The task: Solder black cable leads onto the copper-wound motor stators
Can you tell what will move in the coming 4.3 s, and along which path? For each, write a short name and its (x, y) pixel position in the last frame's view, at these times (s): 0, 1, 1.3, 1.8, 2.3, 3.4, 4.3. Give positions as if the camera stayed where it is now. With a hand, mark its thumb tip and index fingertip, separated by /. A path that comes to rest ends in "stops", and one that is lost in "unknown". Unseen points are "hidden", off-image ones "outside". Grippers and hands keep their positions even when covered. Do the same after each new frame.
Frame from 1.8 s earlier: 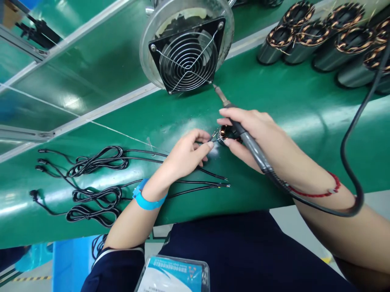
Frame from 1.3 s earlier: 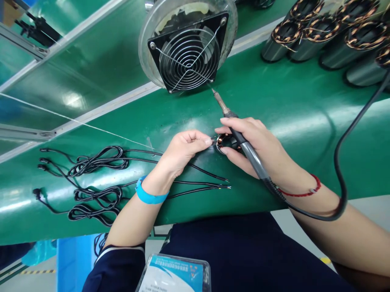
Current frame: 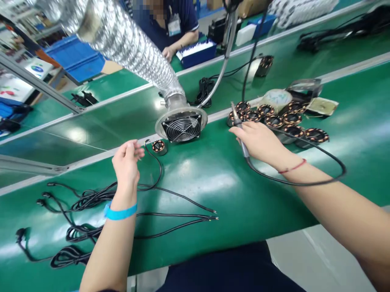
soldering iron: (240, 134) (222, 179) (215, 182) (214, 182) (220, 176) (219, 185) (219, 182)
copper-wound motor stator: (251, 130) (207, 183) (205, 183) (204, 182) (210, 178) (204, 175) (204, 175)
bundled black power cable: (97, 195) (106, 191) stops
bundled black power cable: (91, 203) (91, 203) (91, 203) (91, 203) (91, 203) (100, 198) (99, 198)
left hand: (133, 141)/(138, 141) (198, 174)/(198, 180) (199, 169)/(197, 172) (198, 178)/(196, 186) (199, 186)/(202, 191) (189, 180)/(187, 182) (199, 180)/(195, 183)
right hand: (239, 136)/(231, 132) (213, 189)/(206, 171) (206, 189)/(199, 174) (204, 190)/(199, 173) (206, 183)/(206, 166) (202, 186)/(200, 170) (205, 180)/(203, 161)

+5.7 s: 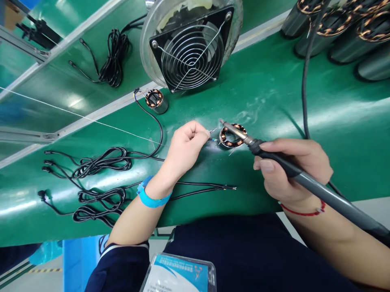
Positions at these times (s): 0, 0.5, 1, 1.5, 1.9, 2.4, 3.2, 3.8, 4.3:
soldering iron: (292, 170) (274, 149) (246, 143) (251, 139) (241, 137) (304, 168) (298, 184) (258, 152) (247, 152)
bundled black power cable: (99, 166) (97, 167) (91, 170) (89, 171) (93, 170) (96, 169) (102, 167) (99, 165) (96, 167)
thin solder wire: (94, 121) (89, 118) (77, 114) (74, 97) (79, 107) (87, 117) (100, 122) (97, 121) (88, 118)
left hand: (207, 133)/(204, 140) (206, 133)/(205, 138) (205, 133)/(204, 134) (215, 138)/(213, 144) (206, 136)/(205, 141) (210, 141)/(208, 147) (209, 140)/(208, 146) (209, 139)/(208, 145) (212, 139)/(214, 145)
right hand: (256, 157)/(257, 146) (234, 138)/(226, 114) (221, 140)/(218, 110) (220, 139)/(222, 108) (222, 134)/(215, 110) (255, 150)/(257, 126) (261, 169)/(254, 165) (233, 140)/(225, 115) (226, 142)/(219, 119)

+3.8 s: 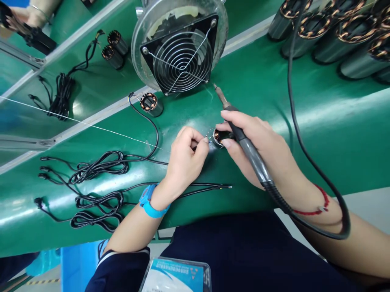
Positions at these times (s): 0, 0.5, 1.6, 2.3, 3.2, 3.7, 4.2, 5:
soldering iron: (249, 150) (239, 151) (263, 154) (291, 194) (286, 179) (257, 145) (251, 146) (245, 146)
bundled black power cable: (96, 170) (90, 173) (93, 173) (103, 170) (104, 171) (98, 172) stops
thin solder wire: (91, 126) (80, 123) (85, 128) (103, 128) (103, 126) (95, 123) (97, 122) (84, 129)
left hand: (203, 140)/(202, 146) (205, 139)/(208, 146) (206, 144)/(210, 148) (205, 143)/(210, 147) (206, 143)/(210, 146) (205, 142)/(211, 145) (214, 142)/(217, 143) (211, 140)/(205, 141)
right hand: (225, 140)/(216, 116) (218, 142)/(211, 120) (235, 144)/(230, 122) (254, 180)/(253, 174) (249, 166)/(249, 150) (228, 140)/(220, 110) (227, 137)/(220, 119) (228, 146)/(219, 121)

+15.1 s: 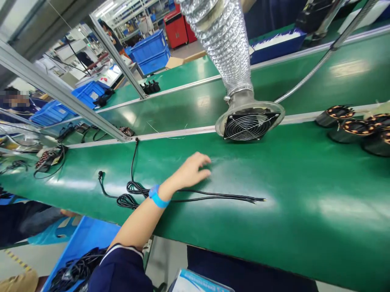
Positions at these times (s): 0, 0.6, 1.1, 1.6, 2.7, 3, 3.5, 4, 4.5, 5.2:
soldering iron: hidden outside (335, 189) (271, 189) (278, 189) (280, 188) (278, 187) (306, 196) (303, 213) (305, 214)
copper-wound motor stator: hidden outside (315, 180) (257, 188) (264, 188) (265, 188) (264, 188) (275, 188) (271, 190) (271, 190)
bundled black power cable: (138, 189) (138, 189) (138, 189) (138, 189) (138, 189) (138, 189) (138, 189) (145, 190) stops
thin solder wire: (160, 133) (185, 121) (174, 128) stops
left hand: (207, 170)/(209, 163) (204, 153)/(202, 158) (237, 189)/(234, 194) (246, 179)/(240, 183) (262, 183)/(251, 187) (247, 193)/(245, 199) (253, 195)/(254, 204) (244, 215)/(245, 213) (255, 209)/(244, 202) (268, 205)/(257, 225)

